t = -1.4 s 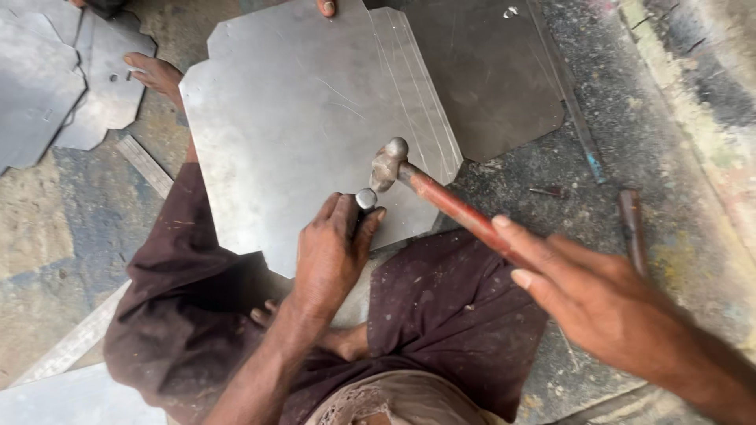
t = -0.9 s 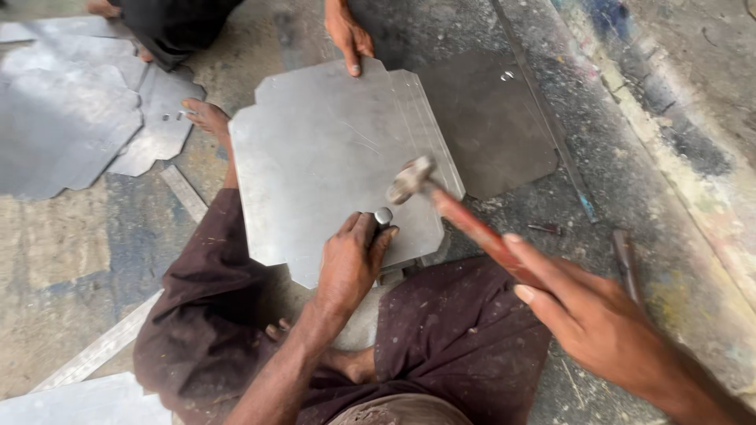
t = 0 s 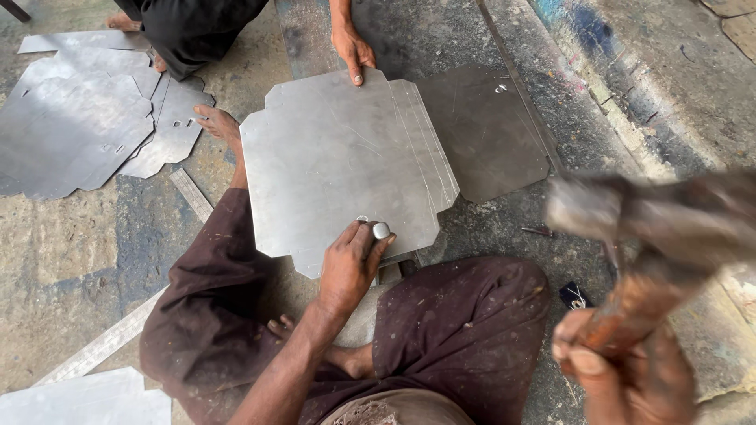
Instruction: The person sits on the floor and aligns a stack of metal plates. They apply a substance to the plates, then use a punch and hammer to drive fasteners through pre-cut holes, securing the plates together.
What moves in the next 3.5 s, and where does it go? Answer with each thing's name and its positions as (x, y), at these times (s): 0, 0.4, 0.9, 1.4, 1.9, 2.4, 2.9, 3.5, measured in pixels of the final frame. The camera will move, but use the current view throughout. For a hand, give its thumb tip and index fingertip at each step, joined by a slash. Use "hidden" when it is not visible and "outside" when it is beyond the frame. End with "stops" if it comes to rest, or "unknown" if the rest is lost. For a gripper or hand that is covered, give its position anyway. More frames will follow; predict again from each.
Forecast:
ball-peen hammer with red handle: (638, 295) (480, 250) (444, 262) (478, 261) (425, 263) (545, 259) (497, 274) (476, 277)
steel punch: (379, 234) (364, 223) (378, 231) (351, 241) (366, 242) (334, 222) (388, 229) (383, 228)
left hand: (388, 241)/(375, 235) (382, 230)/(369, 230) (386, 236)/(376, 232) (365, 247)/(358, 238) (377, 246)/(369, 237) (340, 219)/(345, 222) (390, 237)/(381, 217) (376, 241)/(380, 230)
right hand: (556, 336)/(570, 293) (516, 331)/(522, 279) (497, 328)/(494, 281) (509, 332)/(515, 285) (478, 316)/(473, 268) (533, 330)/(541, 277) (507, 331)/(520, 298) (494, 329)/(503, 295)

